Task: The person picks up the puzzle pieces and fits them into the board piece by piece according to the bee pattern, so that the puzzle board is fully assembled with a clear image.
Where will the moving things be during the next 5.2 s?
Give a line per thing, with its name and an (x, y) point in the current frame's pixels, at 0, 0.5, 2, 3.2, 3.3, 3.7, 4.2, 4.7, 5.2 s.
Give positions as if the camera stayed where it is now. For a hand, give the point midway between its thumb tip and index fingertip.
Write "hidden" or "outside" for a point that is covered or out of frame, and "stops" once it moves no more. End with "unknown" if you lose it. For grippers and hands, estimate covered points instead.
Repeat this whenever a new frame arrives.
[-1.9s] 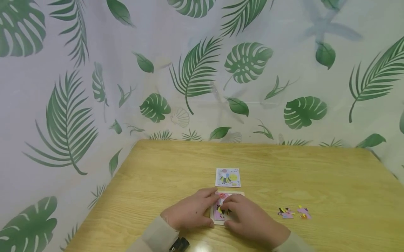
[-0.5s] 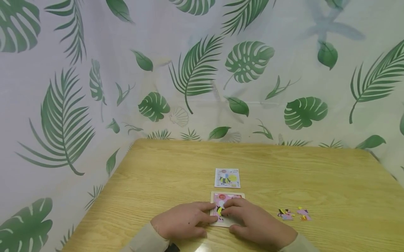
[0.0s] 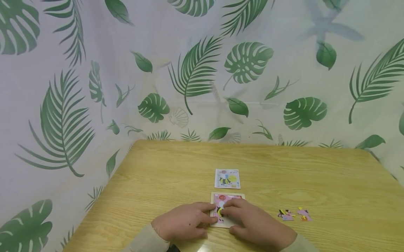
right hand: (228, 213) (227, 211) (245, 201) (284, 206) stops

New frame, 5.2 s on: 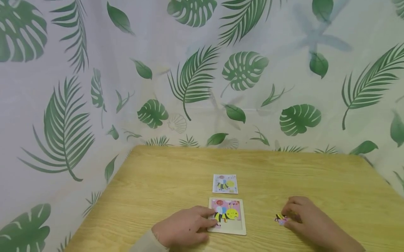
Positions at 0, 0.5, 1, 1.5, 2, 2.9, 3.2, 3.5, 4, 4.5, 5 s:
puzzle piece with black and yellow stripes: (282, 220) (280, 220) (266, 220) (249, 219) (233, 220) (224, 224) stops
right hand: (281, 212) (278, 212) (267, 212) (253, 212) (239, 214) (230, 219) stops

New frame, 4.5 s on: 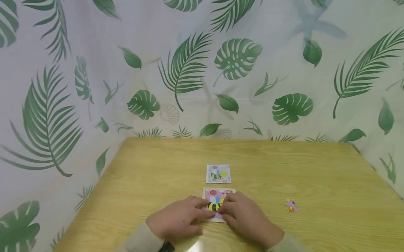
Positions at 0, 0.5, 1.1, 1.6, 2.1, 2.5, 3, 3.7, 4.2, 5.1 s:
pink puzzle piece with orange spot: (291, 206) (291, 206) (291, 206) (291, 206) (291, 206) (291, 206) (291, 206) (291, 206) (289, 204) (271, 206)
right hand: (225, 207) (226, 208) (228, 208) (228, 208) (227, 208) (246, 199) (275, 191) (285, 196) (286, 197) (273, 201)

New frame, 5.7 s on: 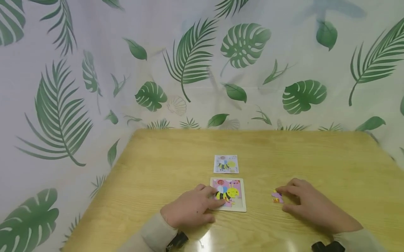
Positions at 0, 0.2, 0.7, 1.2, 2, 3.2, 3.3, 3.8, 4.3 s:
pink puzzle piece with orange spot: (278, 197) (277, 198) (278, 199) (267, 197) (235, 200) (236, 201) (237, 200) (237, 202) (238, 204)
left hand: (226, 203) (226, 204) (227, 202) (226, 201) (228, 201) (232, 205) (234, 205) (235, 206) (236, 210)
right hand: (277, 193) (275, 192) (274, 193) (265, 189) (237, 193) (238, 194) (238, 193) (242, 195) (243, 200)

